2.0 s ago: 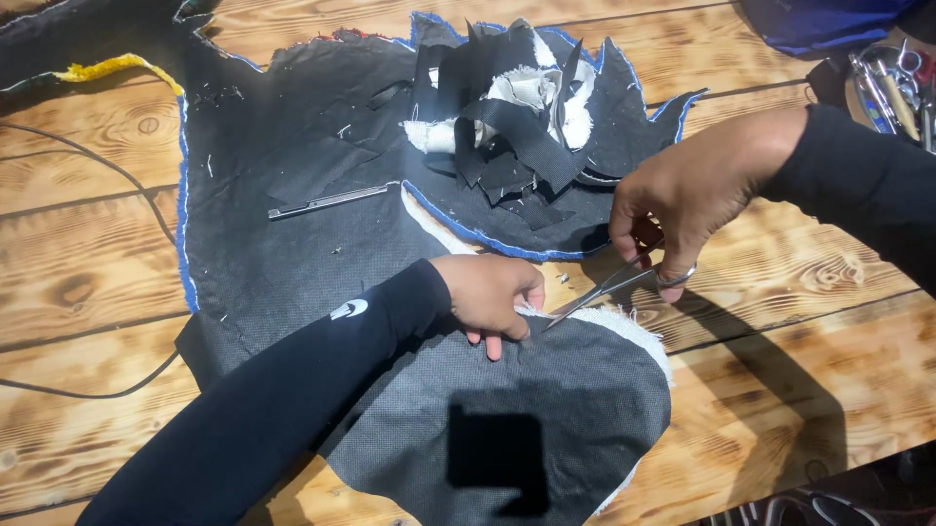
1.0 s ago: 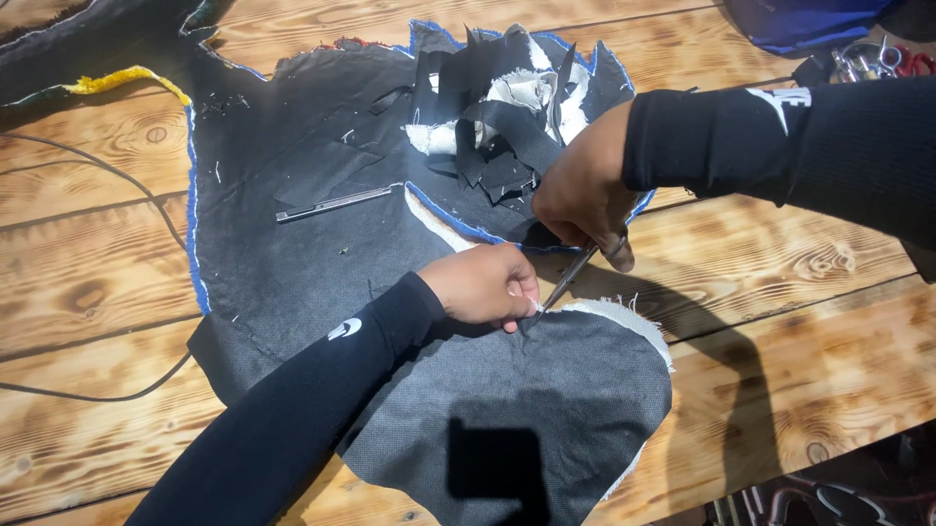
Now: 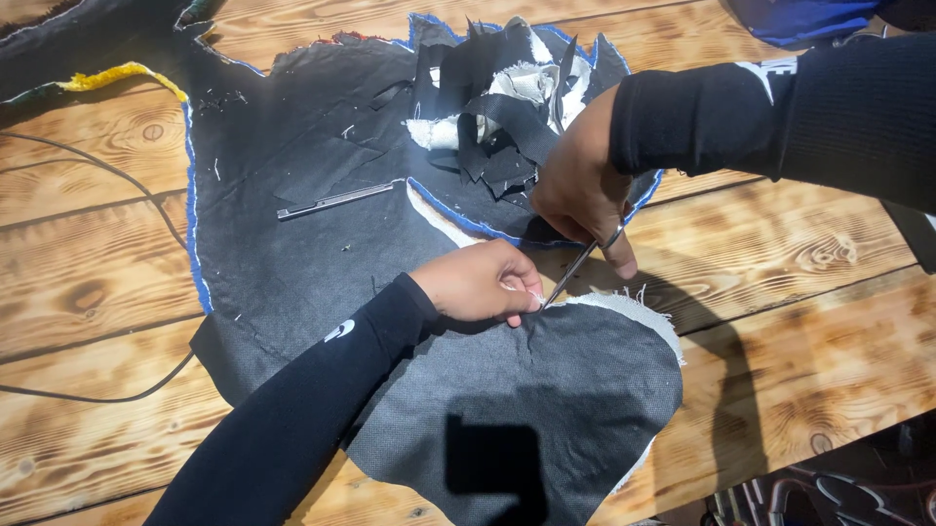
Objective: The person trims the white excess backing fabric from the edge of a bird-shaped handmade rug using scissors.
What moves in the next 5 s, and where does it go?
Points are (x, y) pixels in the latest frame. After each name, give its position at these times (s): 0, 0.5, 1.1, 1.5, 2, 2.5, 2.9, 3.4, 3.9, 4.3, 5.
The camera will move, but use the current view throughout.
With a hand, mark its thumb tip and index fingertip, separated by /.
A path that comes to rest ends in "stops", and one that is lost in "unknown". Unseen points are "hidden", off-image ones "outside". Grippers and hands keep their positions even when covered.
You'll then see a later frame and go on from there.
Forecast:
silver metal scissors: (584, 257) (583, 265) (581, 271) (586, 278) (587, 305) (579, 293) (582, 287) (588, 268) (580, 272) (578, 276) (576, 282)
left hand: (537, 306)/(533, 307) (534, 303)/(532, 303) (533, 298)/(532, 300) (536, 305)/(536, 299) (519, 332)/(515, 323) (524, 320)/(524, 307) (525, 324)/(528, 302) (524, 321)/(524, 308) (522, 315)/(521, 299) stops
right hand: (634, 281)/(632, 219) (660, 250)/(656, 206) (634, 296)/(627, 235) (638, 308)/(626, 246) (653, 331)/(564, 295) (641, 324)/(597, 262) (642, 318)/(585, 268) (642, 295)/(626, 242) (630, 300)/(626, 241) (627, 302)/(624, 245) (625, 314)/(622, 253)

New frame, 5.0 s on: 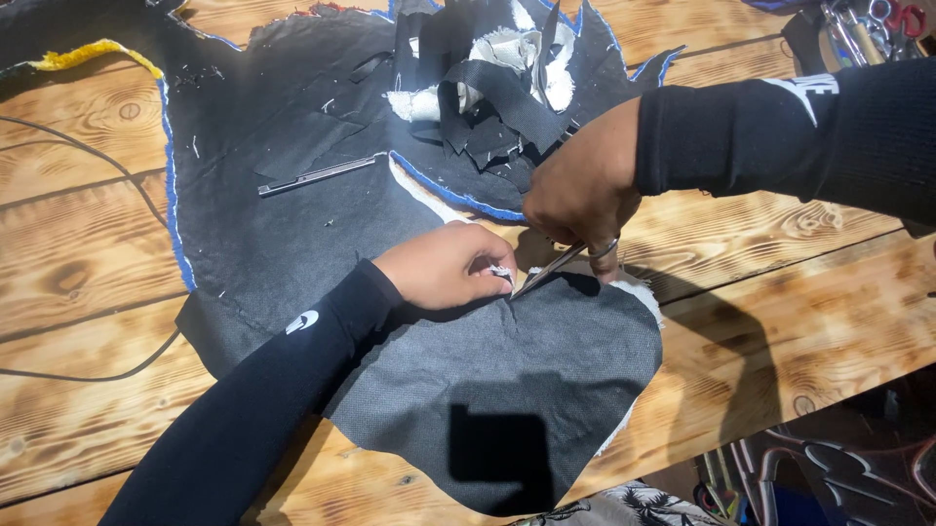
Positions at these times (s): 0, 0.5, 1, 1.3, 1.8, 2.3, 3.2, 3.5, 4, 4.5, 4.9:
silver metal scissors: (565, 257) (575, 282) (606, 314) (573, 305) (574, 301) (563, 274) (565, 279) (566, 280) (589, 318) (568, 348) (541, 279)
left hand: (508, 289)/(511, 279) (485, 305)/(483, 300) (497, 302)/(505, 289) (500, 299)/(507, 285) (500, 297)/(508, 283) (499, 298)/(511, 280) (499, 299)/(516, 277) (489, 299)/(494, 291) (478, 310)/(490, 297) (479, 318)/(493, 303) (468, 317)/(482, 301)
right hand: (614, 289)/(612, 227) (624, 316)/(616, 265) (652, 367)/(660, 319) (617, 355)/(633, 310) (619, 342)/(633, 301) (611, 306)/(613, 253) (614, 314)/(618, 255) (612, 307)/(599, 260) (620, 383)/(653, 353) (581, 402)/(582, 404) (544, 348)/(569, 344)

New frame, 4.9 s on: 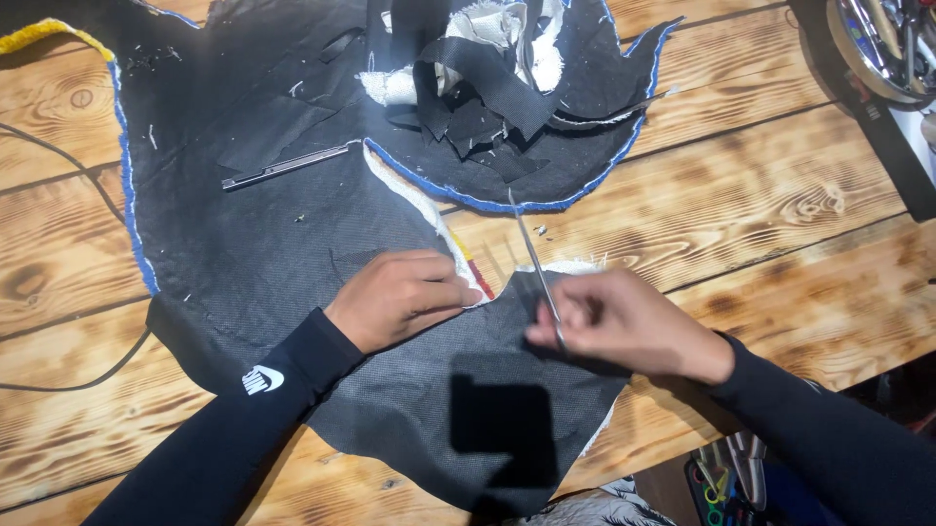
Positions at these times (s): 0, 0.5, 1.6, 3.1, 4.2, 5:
silver metal scissors: (537, 272) (467, 246) (514, 222) (556, 342) (561, 349) (554, 341)
left hand: (461, 314)/(475, 297) (469, 315)/(466, 302) (475, 294)/(492, 270) (486, 299)/(484, 286) (508, 278)/(509, 273) (509, 272)/(511, 268)
right hand: (541, 344)/(567, 339) (487, 291)/(486, 273) (517, 278)/(515, 268) (581, 396)/(571, 332) (563, 404)/(557, 333) (559, 403)/(557, 329)

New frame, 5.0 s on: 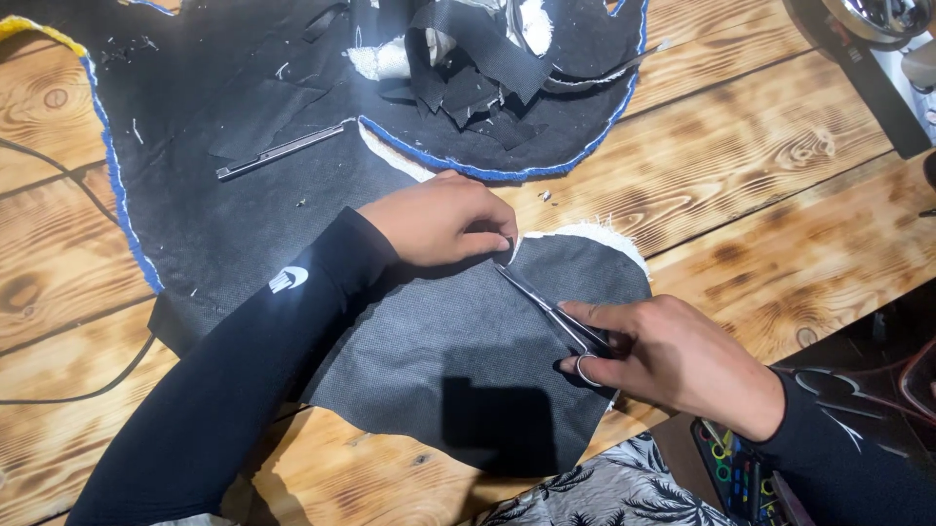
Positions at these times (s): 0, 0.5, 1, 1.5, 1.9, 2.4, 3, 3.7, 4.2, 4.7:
silver metal scissors: (553, 314) (545, 313) (543, 312) (542, 314) (534, 309) (528, 302) (530, 299) (539, 312) (536, 304) (535, 298)
left hand: (502, 248)/(502, 245) (507, 248)/(508, 242) (510, 245)/(514, 240) (510, 242)/(519, 240) (491, 242)/(494, 237) (496, 237)/(495, 237) (498, 234)/(500, 228) (492, 235)/(485, 233) stops
right hand: (564, 374)/(554, 301) (552, 369)/(542, 301) (549, 369)/(545, 301) (553, 360)/(539, 299) (540, 367)/(539, 297) (539, 359)/(533, 289) (544, 354)/(533, 287) (568, 376)/(561, 319) (549, 366)/(543, 297) (555, 350)/(537, 283)

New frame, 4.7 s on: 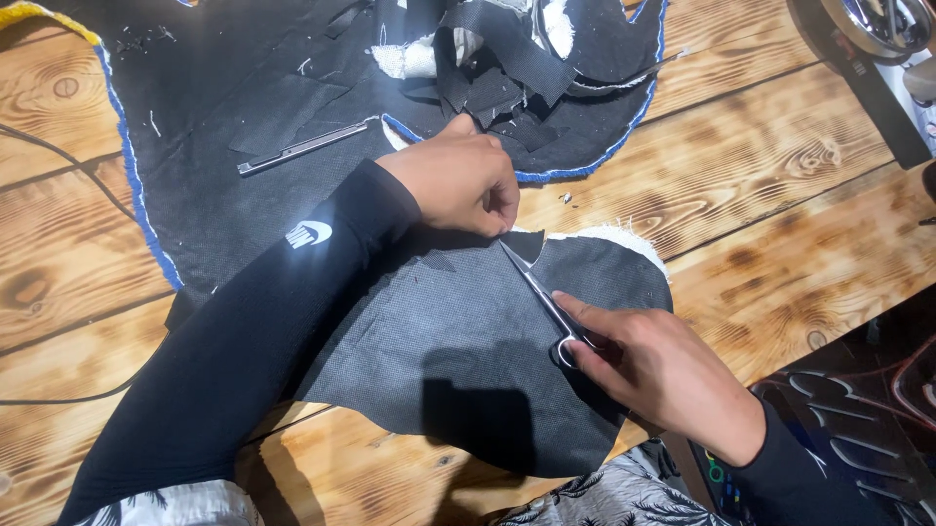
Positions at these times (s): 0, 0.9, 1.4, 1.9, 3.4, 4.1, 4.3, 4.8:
silver metal scissors: (546, 301) (545, 298) (540, 298) (542, 293) (543, 278) stops
left hand: (499, 235)/(494, 230) (505, 236)/(496, 232) (492, 205)/(493, 203) (511, 242)/(506, 237) (486, 253)/(489, 246) stops
right hand: (566, 353)/(547, 286) (561, 350)/(548, 279) (555, 360)/(548, 282) (556, 346)/(549, 277) (564, 330)/(552, 265) (561, 328)/(551, 256) (560, 324)/(549, 255) (567, 320)/(545, 257)

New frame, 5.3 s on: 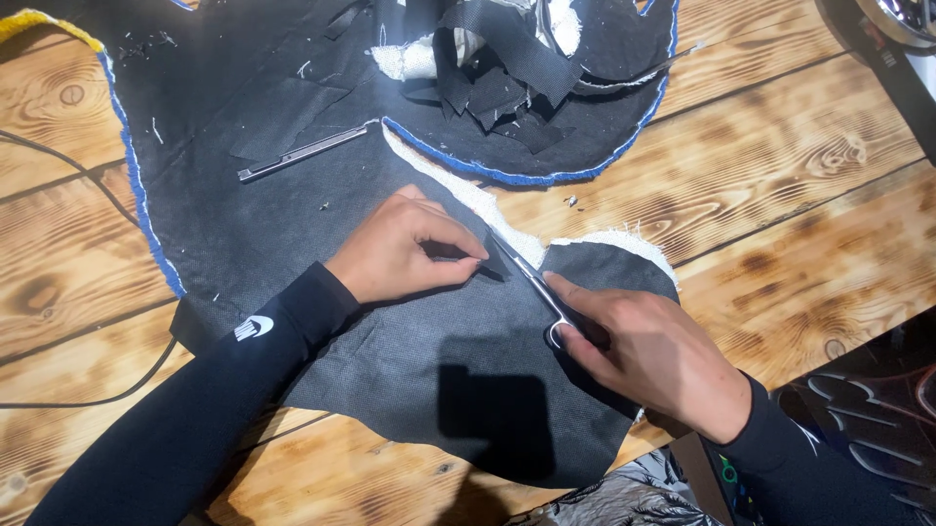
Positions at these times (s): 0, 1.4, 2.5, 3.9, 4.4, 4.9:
silver metal scissors: (540, 288) (615, 312) (603, 321) (585, 318) (589, 314) (588, 335)
left hand: (471, 269)/(479, 260) (536, 267)/(544, 241) (510, 291)/(519, 275) (502, 296)/(502, 283) stops
right hand: (562, 338)/(541, 266) (656, 370)/(640, 357) (650, 375)/(600, 312) (643, 374)/(658, 354) (629, 357)/(652, 340) (627, 389)/(665, 378)

